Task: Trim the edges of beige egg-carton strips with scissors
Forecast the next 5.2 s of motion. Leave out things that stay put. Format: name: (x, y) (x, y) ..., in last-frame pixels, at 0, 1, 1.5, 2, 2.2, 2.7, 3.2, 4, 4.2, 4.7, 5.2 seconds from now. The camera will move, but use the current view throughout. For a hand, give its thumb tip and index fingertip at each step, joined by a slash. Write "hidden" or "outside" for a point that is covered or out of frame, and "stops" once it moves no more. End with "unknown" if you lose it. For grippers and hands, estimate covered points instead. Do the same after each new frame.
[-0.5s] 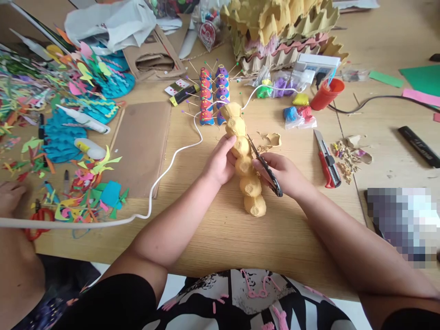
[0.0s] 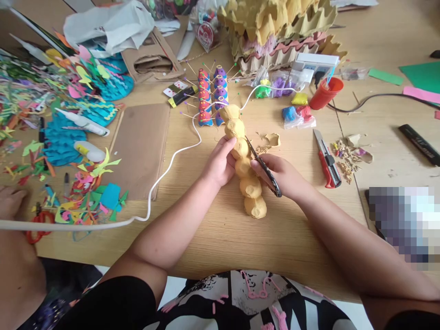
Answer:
beige egg-carton strip: (243, 162) (241, 159) (241, 160) (243, 160) (242, 160) (242, 160) (243, 163) (242, 169) (241, 171) (244, 173) (240, 171)
black-handled scissors: (263, 166) (263, 165) (261, 167) (263, 166) (264, 165) (262, 167) (265, 168) (270, 155) (265, 153) stops
left hand: (236, 134)/(236, 136) (233, 132)/(232, 136) (235, 132)/(233, 136) (236, 133)/(233, 137) (235, 132)/(234, 136) (236, 133)/(234, 137) (239, 137)/(234, 139) (231, 139)/(232, 138) (227, 140)/(233, 138) (237, 148)/(240, 144) (231, 146)/(236, 144)
right hand: (245, 164)/(262, 173) (244, 162)/(261, 172) (244, 165)/(261, 172) (245, 164)/(263, 172) (244, 163)/(263, 171) (245, 164)/(262, 172) (244, 166)/(265, 173) (255, 155)/(262, 151) (257, 157)/(261, 148) (259, 157)/(260, 147) (261, 156)/(262, 147)

